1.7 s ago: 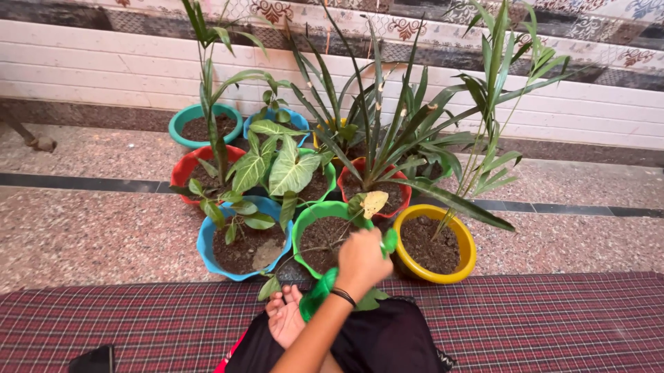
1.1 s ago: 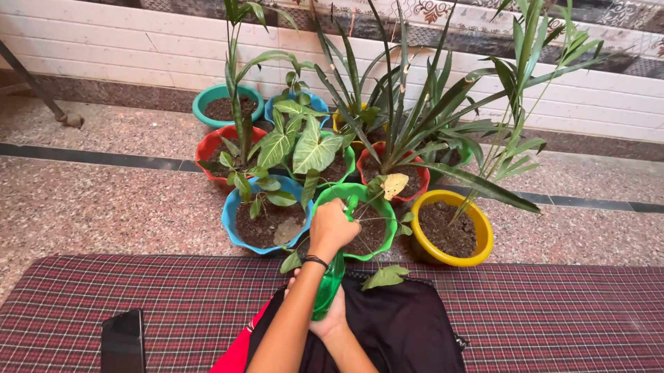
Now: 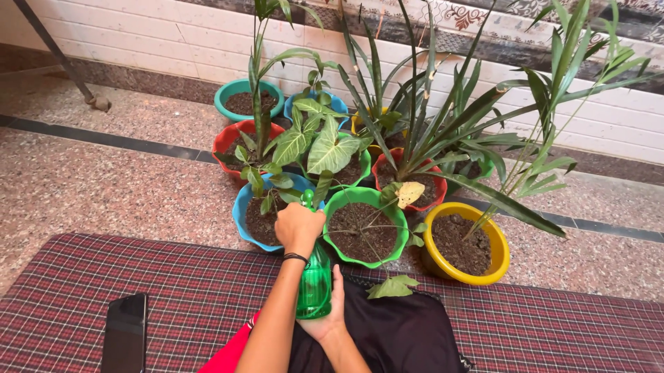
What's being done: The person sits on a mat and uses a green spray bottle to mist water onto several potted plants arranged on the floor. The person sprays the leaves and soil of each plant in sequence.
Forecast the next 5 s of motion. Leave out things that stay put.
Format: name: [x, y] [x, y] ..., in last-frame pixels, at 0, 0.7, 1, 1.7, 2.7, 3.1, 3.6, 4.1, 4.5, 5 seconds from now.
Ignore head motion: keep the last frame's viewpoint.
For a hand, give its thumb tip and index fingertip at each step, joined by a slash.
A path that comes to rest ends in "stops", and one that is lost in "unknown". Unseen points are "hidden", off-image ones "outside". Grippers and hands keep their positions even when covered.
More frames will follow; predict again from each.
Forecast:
green spray bottle: [313, 264] [296, 225] [305, 219] [337, 219] [348, 229] [343, 231] [363, 245] [366, 253] [346, 244] [351, 257]
left hand: [320, 210]/[304, 216] [297, 174]/[281, 168] [315, 173]/[301, 173] [360, 180]/[353, 166] [389, 197]/[384, 188] [380, 203]/[375, 201] [411, 228]/[413, 217] [419, 239]/[409, 235] [382, 212]/[376, 207] [392, 227]/[386, 225]
right hand: [336, 265]/[306, 265] [341, 262]/[300, 257] [334, 259]/[302, 251] [344, 265]/[316, 252] [349, 271]/[316, 263] [354, 269]/[324, 256] [349, 274]/[321, 257] [349, 277]/[326, 254] [357, 276]/[317, 262] [357, 276]/[317, 263]

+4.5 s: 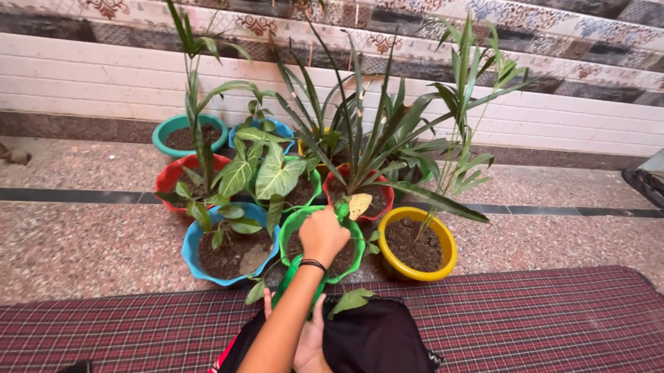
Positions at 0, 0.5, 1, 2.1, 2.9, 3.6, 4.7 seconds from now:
green spray bottle: [309, 267] [316, 279] [285, 304] [394, 246] [385, 247] [344, 204] [294, 193]
left hand: [338, 230]/[332, 225] [350, 242]/[345, 241] [329, 254]/[310, 244] [368, 293]/[353, 262] [364, 284]/[355, 274] [344, 273]/[333, 247] [277, 265]/[282, 238]
right hand: [324, 297]/[283, 291] [324, 297]/[282, 292] [301, 334]/[296, 294] [411, 209]/[410, 206] [362, 208]/[365, 208] [332, 166]/[336, 168] [276, 160]/[284, 152]

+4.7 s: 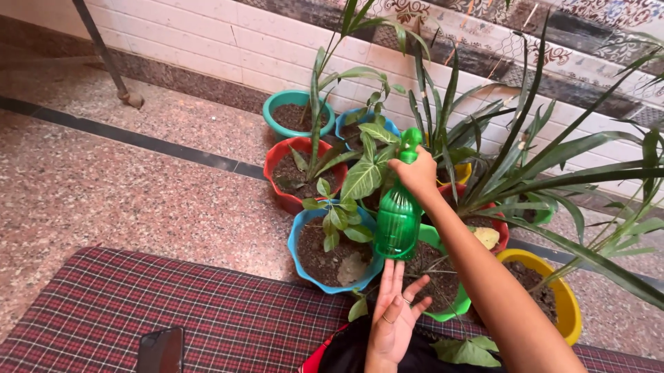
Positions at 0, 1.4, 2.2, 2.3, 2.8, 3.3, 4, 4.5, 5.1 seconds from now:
green spray bottle: [402, 203] [363, 240] [426, 258] [425, 259] [433, 266] [472, 294] [528, 341] [514, 358] [513, 366]
left hand: [397, 295]/[391, 256] [377, 289]/[371, 271] [416, 296]/[406, 279] [417, 300]/[413, 290] [427, 305]/[424, 291] [464, 322]/[447, 306] outside/[492, 352] outside outside
right hand: [392, 162]/[401, 154] [337, 196]/[336, 196] [425, 211]/[429, 213] [415, 214]/[420, 218] [427, 217]/[430, 224] [480, 247]/[477, 250] [531, 286]/[533, 276] [514, 308]/[519, 321] [485, 307]/[489, 299]

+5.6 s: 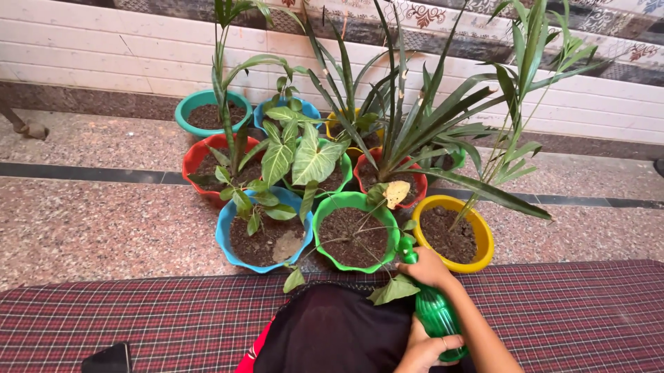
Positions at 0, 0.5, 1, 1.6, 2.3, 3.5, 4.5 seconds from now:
green spray bottle: [433, 305] [434, 302] [331, 278] [355, 272] [302, 229] [349, 231] [401, 247]
left hand: [461, 339]/[431, 301] [461, 341]/[425, 298] [361, 295]/[336, 283] [383, 288]/[357, 278] [297, 272]/[316, 247] [329, 267]/[347, 253] [373, 270]/[378, 258]
right hand: [399, 268]/[409, 267] [398, 257]/[403, 247] [289, 264]/[301, 251] [310, 246]/[318, 236] [262, 190]/[275, 187] [335, 190]/[343, 196] [407, 204]/[406, 209]

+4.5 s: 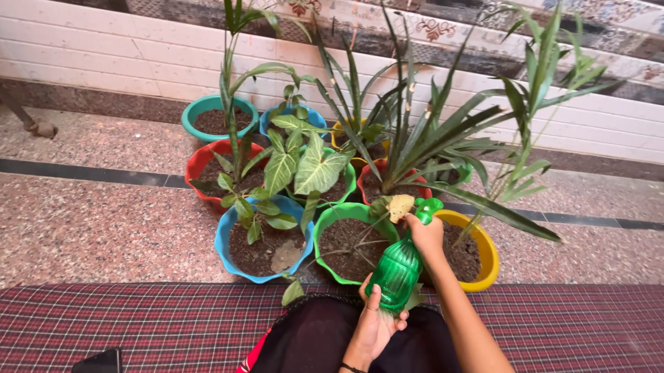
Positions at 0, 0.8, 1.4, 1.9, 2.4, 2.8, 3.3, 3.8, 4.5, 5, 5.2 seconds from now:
green spray bottle: [402, 261] [460, 319] [437, 298] [408, 302] [439, 297] [405, 269] [312, 268] [328, 259] [299, 239] [318, 245] [330, 249]
left hand: [373, 285]/[379, 272] [446, 351]/[443, 339] [437, 343]/[424, 323] [428, 336]/[420, 320] outside/[441, 316] [424, 330]/[409, 289] [356, 293]/[360, 271] [370, 296]/[353, 270] [323, 272]/[305, 259] [337, 278]/[324, 263] [340, 283]/[349, 276]
right hand: [409, 216]/[408, 222] [457, 273]/[461, 280] [428, 249]/[433, 242] [381, 258]/[387, 247] [411, 256]/[412, 232] [374, 230]/[373, 205] [270, 256]/[279, 239] [287, 242]/[290, 226] [267, 204]/[278, 200] [285, 213]/[292, 196] [306, 212]/[315, 194]

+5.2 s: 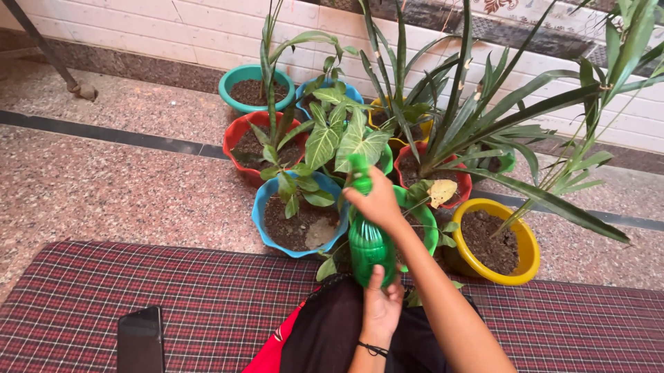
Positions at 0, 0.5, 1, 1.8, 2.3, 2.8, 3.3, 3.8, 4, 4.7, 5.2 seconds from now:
green spray bottle: [369, 230] [378, 226] [421, 225] [453, 248] [500, 287] [491, 294] [462, 285] [457, 288] [465, 289] [379, 264] [378, 254]
left hand: [378, 265]/[385, 259] [377, 258]/[391, 256] [403, 269]/[396, 249] [434, 273]/[423, 260] [499, 331]/[473, 291] [487, 331]/[465, 293] [486, 324]/[458, 296] [487, 314]/[465, 298] [496, 326]/[464, 300] [417, 290]/[393, 279] [417, 280]/[392, 270]
right hand: [348, 191]/[358, 173] [366, 180]/[374, 185] [422, 178]/[426, 171] [462, 203]/[465, 210] [509, 238]/[511, 236] [502, 246]/[503, 252] [438, 239]/[447, 227] [428, 244]/[435, 241] [435, 246]/[443, 242] [340, 243]/[344, 227] [340, 230]/[342, 218]

